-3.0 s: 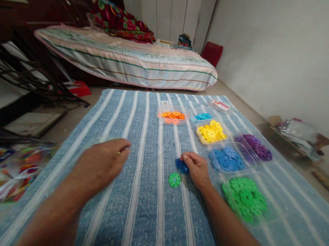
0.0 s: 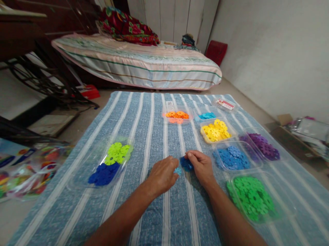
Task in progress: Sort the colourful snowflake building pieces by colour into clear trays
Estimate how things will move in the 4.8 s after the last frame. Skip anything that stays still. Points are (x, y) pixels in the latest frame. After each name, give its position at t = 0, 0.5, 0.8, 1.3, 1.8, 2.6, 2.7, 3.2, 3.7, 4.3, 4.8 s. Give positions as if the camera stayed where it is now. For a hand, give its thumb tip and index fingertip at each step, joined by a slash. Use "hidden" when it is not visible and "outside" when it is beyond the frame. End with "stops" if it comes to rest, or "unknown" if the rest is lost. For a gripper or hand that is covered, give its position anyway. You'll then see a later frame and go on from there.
light blue snowflake piece: (178, 171) (176, 157) hidden hidden hidden hidden hidden hidden hidden hidden hidden
blue snowflake piece: (186, 163) (186, 163) (186, 163) (187, 162) (187, 162) (198, 148) (207, 146) hidden hidden hidden hidden
blue snowflake piece: hidden hidden hidden hidden hidden (189, 159) (189, 159) (189, 159) (189, 158) (188, 151) hidden
left hand: (175, 175)/(176, 173) (175, 156)/(175, 158) (198, 124)/(199, 122) (182, 149)/(182, 152) (188, 169)/(186, 161) (196, 147)/(193, 150) (205, 145)/(202, 149) (198, 144)/(199, 145) (188, 162)/(187, 158) (187, 152)/(185, 151) (195, 153)/(196, 155)
right hand: (189, 154)/(185, 156) (188, 154)/(184, 156) (188, 154)/(184, 157) (190, 151)/(186, 153) (199, 149)/(191, 151) (204, 146)/(196, 147) stops

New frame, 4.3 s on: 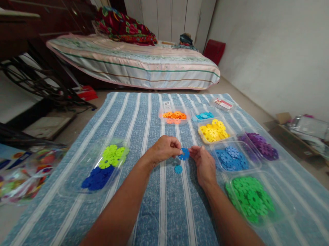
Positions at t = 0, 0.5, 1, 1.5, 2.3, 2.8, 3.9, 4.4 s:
clear tray for lime and navy pieces: (103, 168) (103, 168) (103, 168) (103, 168) (103, 168) (103, 168) (178, 136) (177, 135)
left hand: (184, 154)/(182, 152) (192, 154)/(194, 157) (178, 173)/(178, 172) (198, 117)/(197, 115) (172, 144)/(174, 145) (171, 156)/(173, 154) (180, 148)/(183, 149) (169, 118)/(165, 115)
right hand: (202, 146)/(193, 148) (202, 147)/(193, 148) (201, 147)/(192, 149) (200, 147)/(192, 149) (194, 150)/(186, 154) (187, 154)/(182, 159) (189, 155)/(186, 170) (187, 155)/(184, 169)

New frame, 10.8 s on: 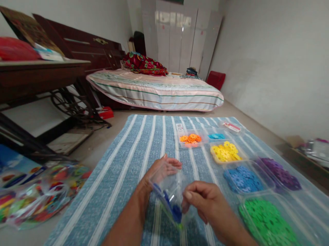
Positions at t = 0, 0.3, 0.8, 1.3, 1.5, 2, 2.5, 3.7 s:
clear tray for lime and navy pieces: (170, 195) (178, 184) (165, 139) (128, 171) stops
clear tray for orange pieces: (190, 139) (190, 139) (190, 139) (190, 139) (189, 142) (169, 191) (187, 148) (165, 140)
clear tray for yellow pieces: (225, 152) (225, 152) (225, 152) (225, 152) (225, 152) (225, 152) (225, 152) (216, 151)
left hand: (167, 152)/(177, 162) (172, 156)/(182, 168) unknown
right hand: (185, 191)/(186, 204) (200, 174)/(197, 182) (174, 149)/(171, 153) (173, 150)/(173, 146) (187, 148)/(188, 149) (181, 206)/(183, 210) (207, 151)/(202, 158) (232, 143)/(231, 143)

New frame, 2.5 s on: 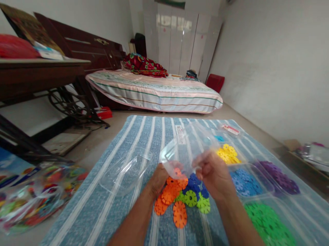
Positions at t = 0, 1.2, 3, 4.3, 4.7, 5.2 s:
clear tray for orange pieces: (188, 150) (164, 142) stops
clear tray for yellow pieces: (228, 155) (215, 154) (223, 155) stops
clear tray for turquoise pieces: (218, 139) (218, 139) (208, 134) (213, 137) stops
yellow snowflake piece: hidden hidden (197, 150) (197, 150) (196, 160) (195, 174)
left hand: (179, 164)/(183, 167) (181, 162)/(182, 157) (174, 156)/(180, 157) (181, 164)/(183, 160) (181, 163)/(182, 160) (178, 160)/(179, 160)
right hand: (207, 153)/(202, 161) (231, 146)/(230, 145) (223, 127)/(223, 130) (222, 131)/(225, 129) (183, 149)/(184, 144) (198, 169)/(197, 171)

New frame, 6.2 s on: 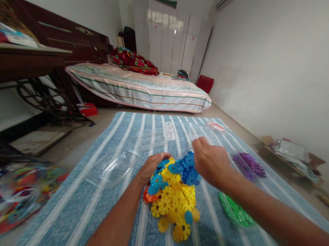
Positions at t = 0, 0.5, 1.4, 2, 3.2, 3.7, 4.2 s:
clear tray for blue pieces: (187, 164) (199, 144) (225, 168) stops
clear tray for green pieces: (237, 208) (237, 208) (244, 203) (185, 166) (244, 205) (240, 199) (240, 199)
left hand: (166, 154)/(172, 157) (169, 159)/(173, 160) (172, 160)/(174, 159) (167, 154)/(173, 157) stops
right hand: (202, 151)/(198, 152) (210, 138)/(207, 137) (264, 193)/(263, 196) (203, 154)/(200, 155) (259, 199)/(257, 200) unknown

